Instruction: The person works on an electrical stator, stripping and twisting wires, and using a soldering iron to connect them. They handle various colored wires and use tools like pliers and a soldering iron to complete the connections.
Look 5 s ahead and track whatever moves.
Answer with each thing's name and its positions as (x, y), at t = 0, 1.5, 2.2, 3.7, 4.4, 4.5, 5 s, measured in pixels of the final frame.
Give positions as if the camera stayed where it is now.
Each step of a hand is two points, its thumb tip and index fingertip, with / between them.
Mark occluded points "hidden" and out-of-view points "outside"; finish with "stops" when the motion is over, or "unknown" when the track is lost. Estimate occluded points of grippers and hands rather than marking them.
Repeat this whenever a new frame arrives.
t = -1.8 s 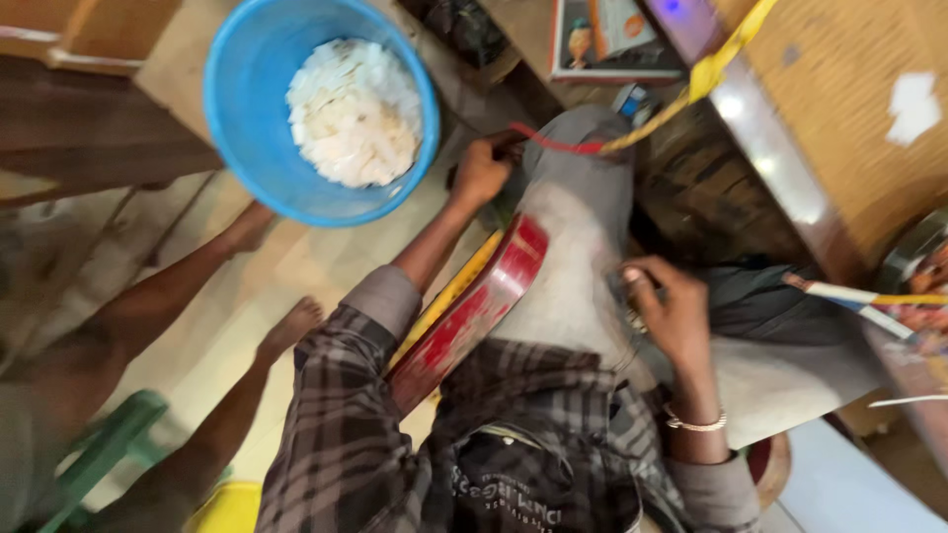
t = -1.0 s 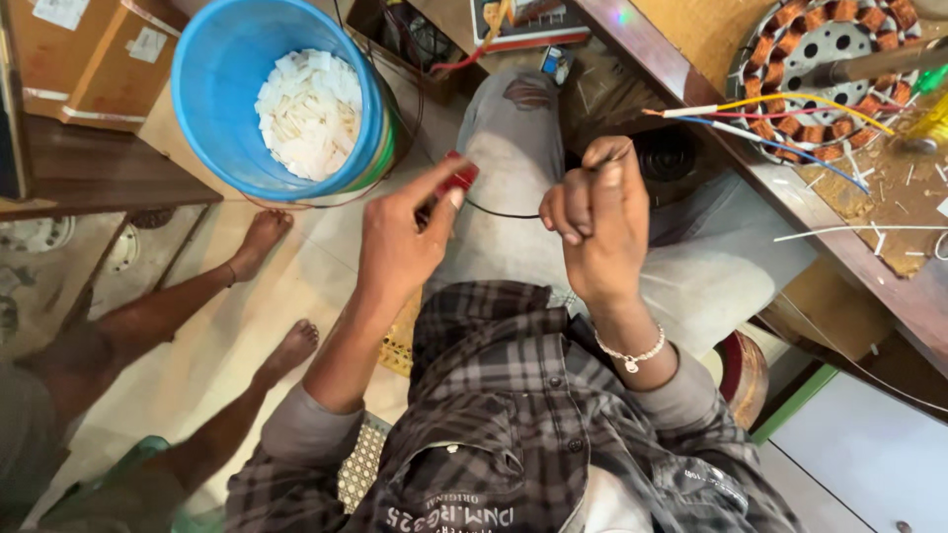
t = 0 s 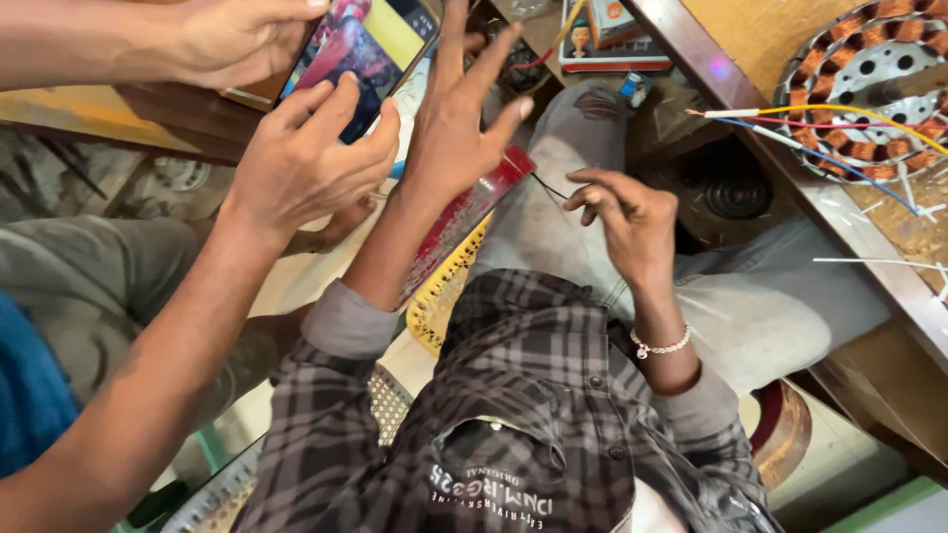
thin black wire: (551, 188) (514, 219) (535, 202) (680, 139) (677, 125) (691, 112) (703, 96)
left hand: (522, 106)/(515, 34) (534, 225)/(541, 196) (339, 268)/(300, 199) (675, 148)/(683, 106) (709, 127)/(706, 117) (712, 108)/(705, 102) (704, 89)/(700, 82)
right hand: (589, 185)/(572, 175) (537, 240)/(553, 165) (572, 194)/(570, 186) (728, 143)/(750, 129) (742, 96)/(763, 81) (750, 99)/(774, 71) (714, 114)/(739, 85)

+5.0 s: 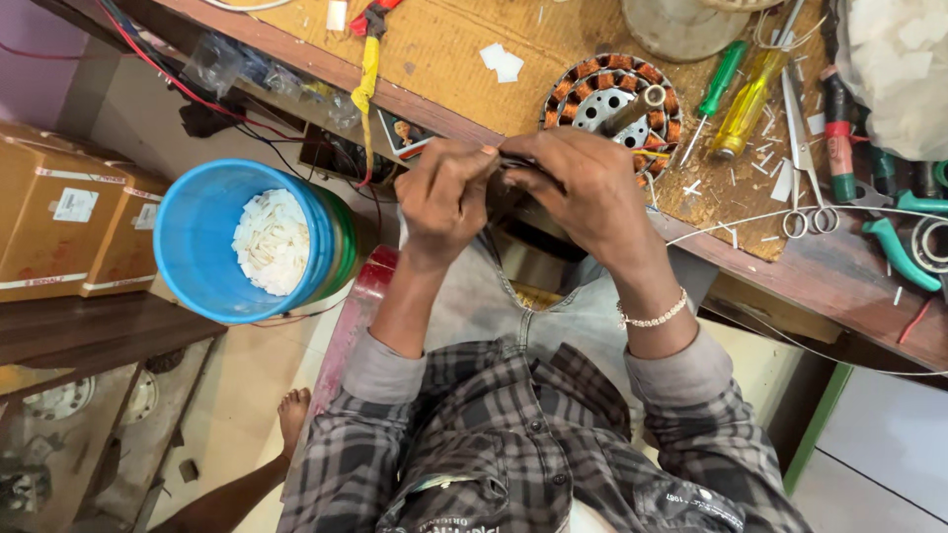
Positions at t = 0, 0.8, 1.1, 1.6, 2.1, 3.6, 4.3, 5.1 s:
thin black wire: (496, 161) (501, 168) (483, 173) (491, 163) hidden hidden (568, 140) (568, 140)
copper-wound stator with colored leads: (610, 117) (610, 117) (610, 117) (610, 117) (610, 117) (610, 117) (637, 122) (673, 130)
yellow soldering tool with red cable: (369, 67) (369, 67) (369, 67) (369, 67) (369, 67) (700, 229) (744, 181) (748, 151)
left hand: (496, 154)/(487, 154) (506, 171)/(498, 158) (497, 184)/(477, 157) (490, 169)/(496, 162) (511, 187)/(503, 172) (521, 277)/(503, 256) (668, 166)/(683, 146) (762, 329)/(788, 288)
right hand: (512, 170)/(515, 147) (516, 165)/(527, 153) (519, 169)/(529, 154) (525, 166)/(533, 150) (541, 167)/(545, 169) (711, 234)/(673, 202) (691, 172)/(698, 148) (737, 142)/(754, 135)

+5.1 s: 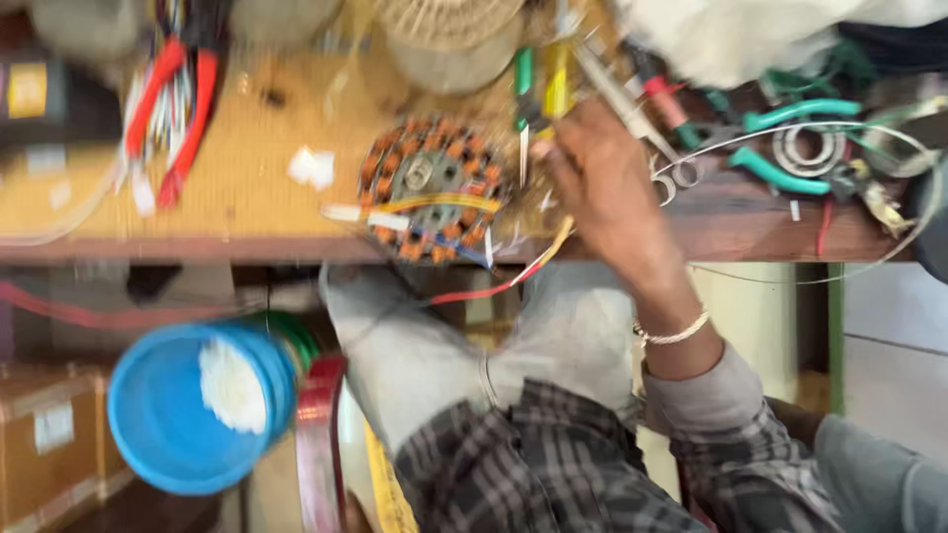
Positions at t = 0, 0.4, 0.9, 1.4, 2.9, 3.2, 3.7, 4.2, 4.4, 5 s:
copper-wound stator with colored leads: (431, 188) (431, 188) (431, 188) (429, 175) (430, 174) stops
yellow soldering tool with red cable: (542, 148) (512, 149) (510, 162) (546, 161) (547, 179) (543, 179) (540, 182) (560, 176) (555, 174) (547, 183)
left hand: (502, 371)/(477, 342) (502, 418)/(476, 410) (485, 246)/(470, 235) (488, 198)/(487, 173) (494, 182)/(489, 166) (499, 179)/(492, 169) (498, 179)/(491, 170) (493, 188)/(499, 159) (499, 185)/(494, 162) (504, 179)/(495, 164)
right hand: (534, 142)/(546, 129) (563, 112)/(567, 115) (510, 171)/(531, 88) (537, 189)/(591, 109) (548, 172)/(539, 174) (545, 172)/(537, 177) (542, 175)/(534, 180) (558, 155)/(550, 160) (559, 167)/(553, 174) (551, 172)/(545, 181)

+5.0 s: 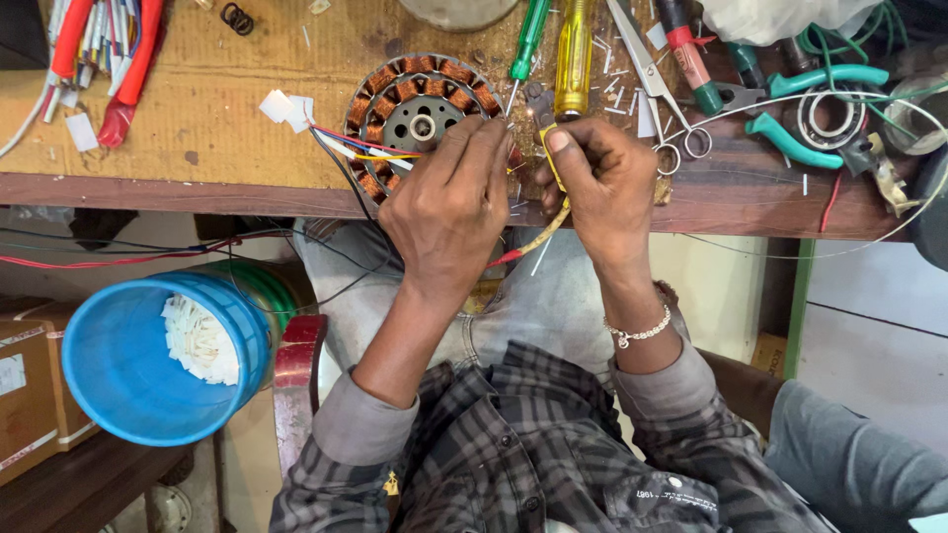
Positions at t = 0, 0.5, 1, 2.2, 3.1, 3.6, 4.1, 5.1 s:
yellow soldering tool with red cable: (551, 147) (551, 148) (551, 144) (546, 146) (547, 149) (561, 142) (576, 143) (582, 149)
left hand: (503, 141)/(494, 124) (505, 141)/(499, 124) (503, 138)/(500, 122) (503, 139)/(499, 122) (506, 139)/(499, 124) (508, 135)/(496, 126) (510, 134)/(493, 132) (498, 177)/(501, 157)
right hand: (557, 133)/(548, 143) (556, 137)/(548, 145) (553, 137)/(545, 144) (552, 139)/(544, 148) (551, 139)/(544, 146) (564, 132)/(557, 145) (578, 126)/(570, 131) (586, 130)/(575, 133)

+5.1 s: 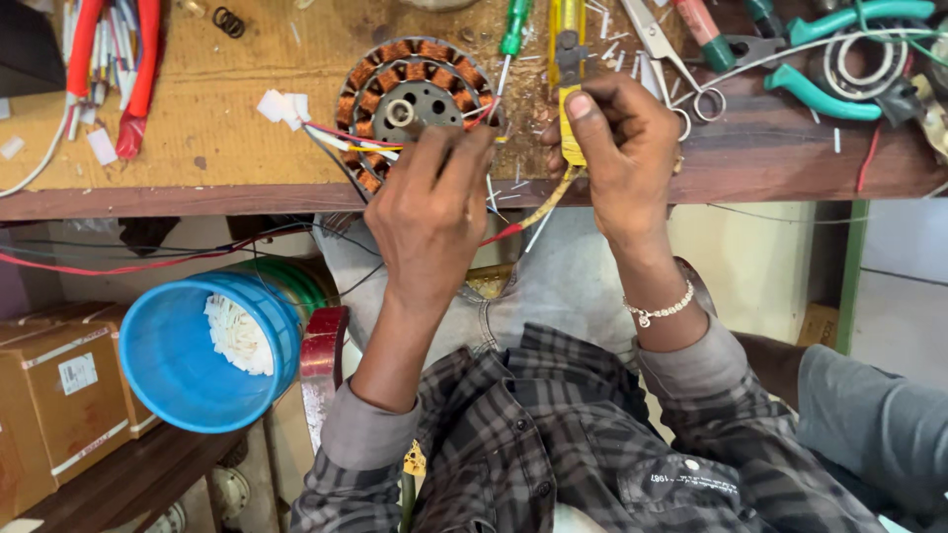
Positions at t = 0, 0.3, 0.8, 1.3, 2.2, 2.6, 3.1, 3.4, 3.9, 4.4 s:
yellow soldering tool with red cable: (572, 116) (567, 128) (574, 125) (585, 121) (559, 125) stops
left hand: (483, 152)/(482, 131) (494, 136)/(483, 119) (492, 143)/(505, 115) (497, 139)/(503, 105) (499, 123)/(493, 109) (504, 123)/(493, 118) stops
right hand: (574, 94)/(564, 99) (571, 115)/(559, 117) (580, 114)/(570, 127) (588, 105)/(576, 113) (560, 113)/(558, 122) (557, 114)/(556, 129) (558, 114)/(556, 131) stops

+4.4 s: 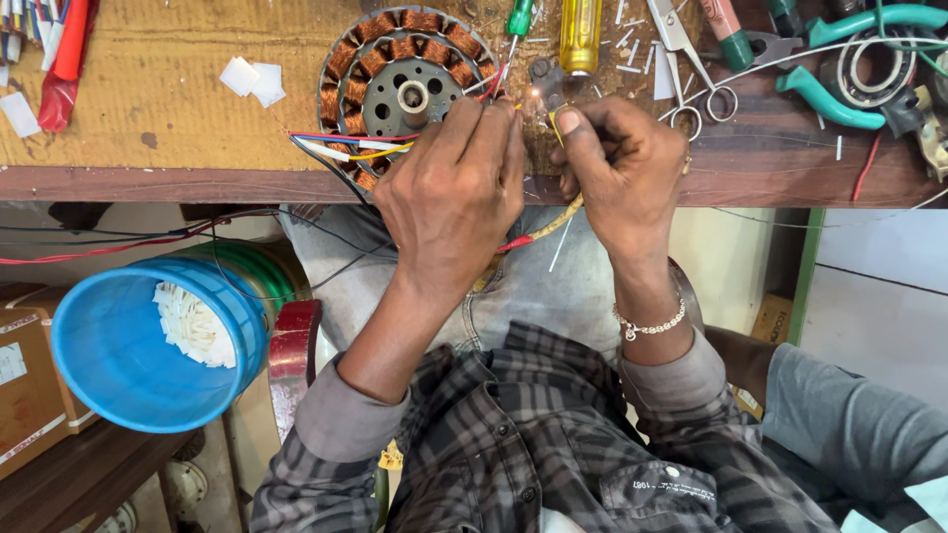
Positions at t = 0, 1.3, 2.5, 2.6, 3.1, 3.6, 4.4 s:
yellow soldering tool with red cable: (561, 124) (558, 126) (631, 92) (621, 96) (575, 132) (571, 135) (569, 137)
left hand: (515, 120)/(503, 118) (518, 115)/(501, 119) (521, 141)/(510, 121) (519, 141)/(511, 122) (526, 119)/(519, 106) stops
right hand: (566, 113)/(563, 134) (563, 116)/(562, 134) (643, 68)/(618, 80) (633, 79)/(614, 90) (580, 118)/(573, 132) (572, 123)/(569, 139) (573, 125)/(568, 138)

